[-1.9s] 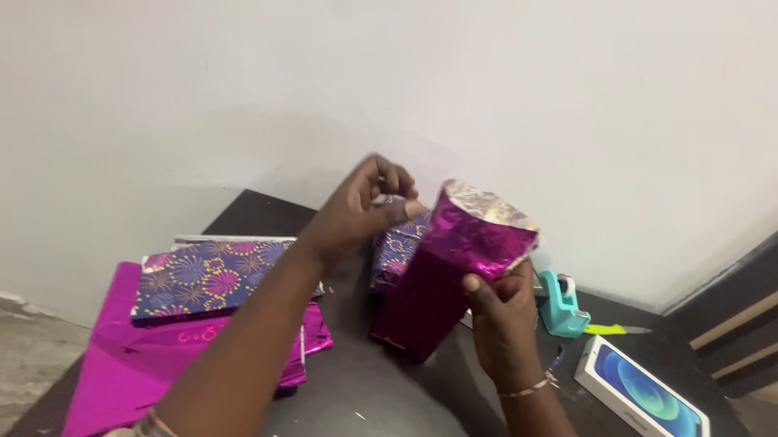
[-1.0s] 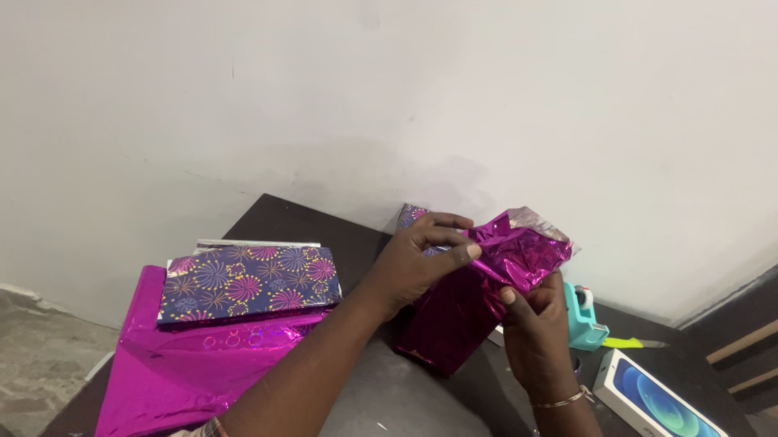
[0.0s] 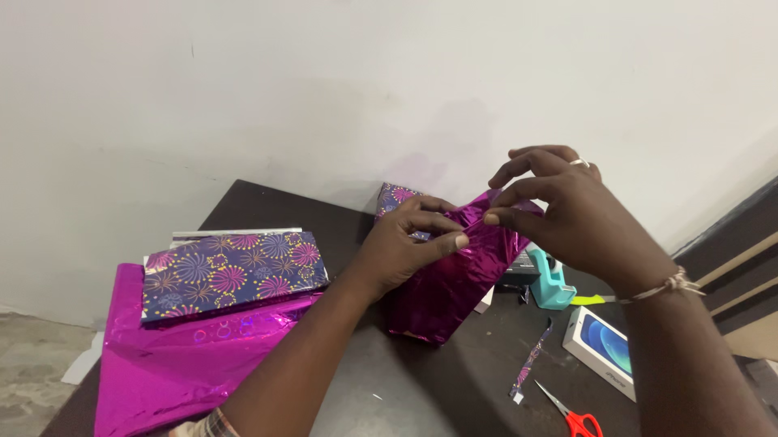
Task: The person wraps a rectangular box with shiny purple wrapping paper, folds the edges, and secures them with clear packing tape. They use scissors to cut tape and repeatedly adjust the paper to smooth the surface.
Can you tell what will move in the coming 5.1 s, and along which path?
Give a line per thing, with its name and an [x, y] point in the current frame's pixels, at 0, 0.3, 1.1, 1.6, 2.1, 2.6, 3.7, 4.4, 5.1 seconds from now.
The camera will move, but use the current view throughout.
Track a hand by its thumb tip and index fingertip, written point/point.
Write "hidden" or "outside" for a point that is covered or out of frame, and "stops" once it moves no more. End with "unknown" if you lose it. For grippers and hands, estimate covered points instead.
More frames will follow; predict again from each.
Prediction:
box wrapped in shiny purple paper: [457, 274] [460, 277] [452, 278] [444, 280] [441, 280] [444, 279] [445, 278] [448, 283] [444, 286]
left hand: [462, 243]/[460, 232] [467, 248]/[460, 238] [451, 236]/[447, 236] [452, 227]/[446, 229] [460, 228]/[442, 223] [458, 230]/[442, 203] [460, 230]/[443, 205] [475, 242]/[455, 196] [451, 213]/[449, 197]
right hand: [491, 224]/[495, 216] [492, 215]/[491, 205] [511, 259]/[512, 254] [473, 278]/[486, 264] [483, 275]/[484, 265] [491, 273]/[523, 253] [486, 272]/[505, 259] [486, 270]/[493, 261] [512, 266]/[535, 234]

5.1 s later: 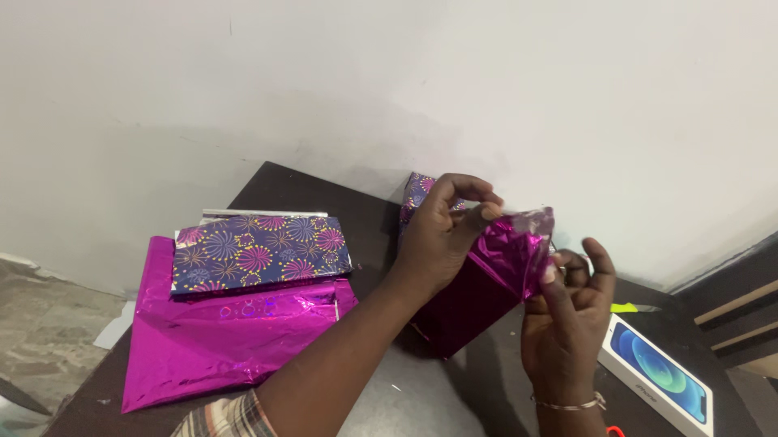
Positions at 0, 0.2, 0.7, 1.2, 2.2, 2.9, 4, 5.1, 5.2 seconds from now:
box wrapped in shiny purple paper: [477, 285] [484, 292] [495, 284] [538, 273] [507, 279] [503, 272] [509, 284] [504, 292] [507, 296]
left hand: [495, 208]/[490, 191] [489, 207]/[498, 193] [458, 189]/[468, 200] [536, 272]/[515, 260] [523, 270]/[514, 235] [506, 252]/[485, 210] [511, 247]/[492, 204] [536, 267]/[506, 249] [532, 261]/[514, 248]
right hand: [551, 270]/[578, 237] [585, 281]/[556, 251] [516, 311]/[501, 254] [522, 266]/[609, 254] [524, 285]/[607, 246] [545, 280]/[582, 284] [561, 269]/[544, 229] [555, 236]/[540, 230] [558, 225]/[550, 207]

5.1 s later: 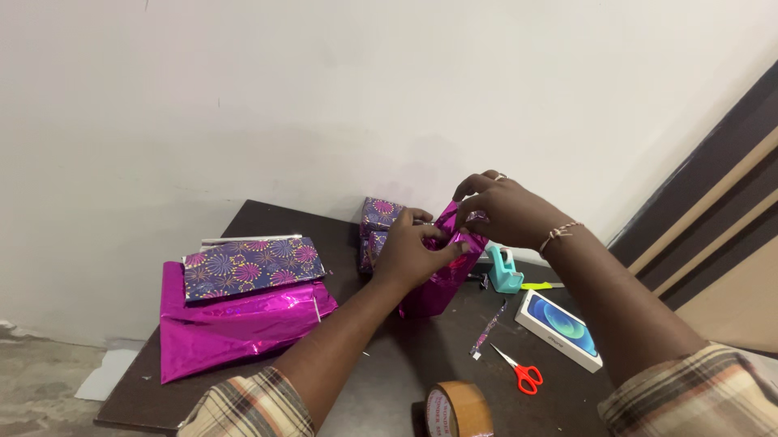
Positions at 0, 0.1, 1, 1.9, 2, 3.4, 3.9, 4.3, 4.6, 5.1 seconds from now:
left hand: [461, 251]/[443, 243] [457, 247]/[447, 241] [452, 247]/[444, 244] [446, 238]/[423, 222] [446, 236]/[426, 224] [456, 252]/[434, 226] [456, 251]/[430, 226] [455, 256]/[443, 243] [455, 253]/[427, 227] [454, 256]/[445, 233]
right hand: [466, 228]/[458, 225] [465, 220]/[460, 210] [471, 243]/[477, 237] [461, 255]/[463, 240] [458, 258]/[459, 241] [469, 214]/[465, 211] [448, 231]/[454, 227] [475, 213]/[477, 213] [465, 238]/[474, 228] [455, 242]/[454, 231]

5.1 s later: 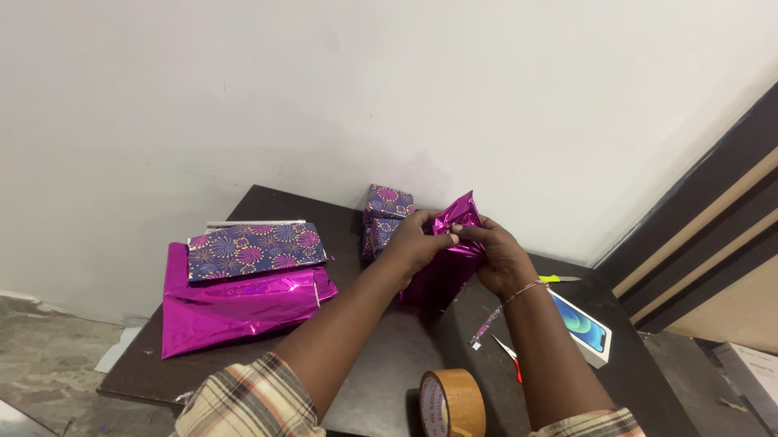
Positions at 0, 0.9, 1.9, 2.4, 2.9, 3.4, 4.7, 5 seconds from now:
left hand: [456, 240]/[448, 217] [449, 218]/[445, 207] [435, 223]/[445, 216] [436, 222]/[447, 217] [442, 218]/[451, 211] [448, 229]/[456, 217] [432, 220]/[432, 219] [448, 213]/[430, 233]
right hand: [458, 226]/[457, 215] [471, 229]/[464, 220] [472, 234]/[466, 213] [478, 234]/[474, 226] [481, 232]/[477, 225] [477, 231]/[475, 221] [482, 232]/[498, 213] [485, 232]/[501, 212]

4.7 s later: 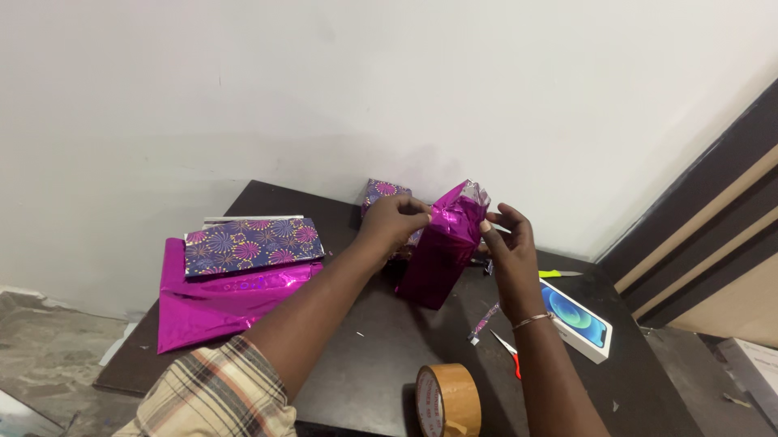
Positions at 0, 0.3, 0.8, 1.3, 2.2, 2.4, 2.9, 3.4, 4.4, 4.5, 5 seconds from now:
left hand: [431, 216]/[432, 214] [448, 209]/[431, 228] [447, 224]/[439, 217] [448, 222]/[440, 210] [447, 218]/[447, 206] [447, 218]/[448, 208] [449, 221]/[448, 208] [447, 220]/[446, 210] [446, 228]/[444, 211] [448, 227]/[445, 210] [450, 233]/[427, 201]
right hand: [482, 227]/[499, 208] [485, 228]/[502, 206] [470, 217]/[480, 184] [461, 207]/[466, 204] [458, 199]/[465, 185] [504, 173]/[511, 175] [472, 233]/[483, 233] [456, 243]/[464, 228] [477, 222]/[493, 200] [472, 216]/[486, 191] [505, 166]/[493, 174]

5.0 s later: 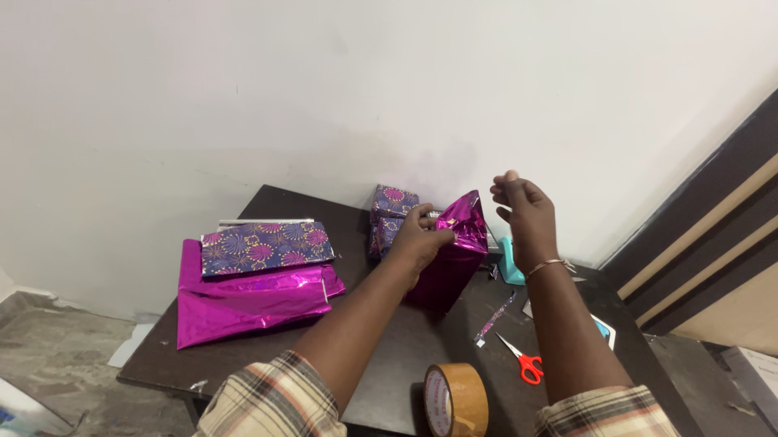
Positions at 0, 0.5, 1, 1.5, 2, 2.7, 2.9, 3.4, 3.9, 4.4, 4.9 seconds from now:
left hand: [452, 239]/[429, 209] [454, 235]/[439, 210] [456, 237]/[446, 208] [455, 238]/[458, 210] [453, 243]/[462, 217] [456, 243]/[438, 199] [456, 241]/[439, 198] [456, 237]/[452, 213] [453, 238]/[452, 225] [438, 216]/[437, 209] [443, 229]/[447, 224]
right hand: [506, 176]/[493, 183] [460, 206]/[465, 199] [497, 192]/[492, 183] [473, 219]/[473, 201] [469, 215]/[463, 207] [470, 212]/[468, 201] [470, 209]/[470, 205] [473, 235]/[468, 227] [467, 254]/[463, 242] [473, 253]/[468, 245] [470, 263]/[483, 222]

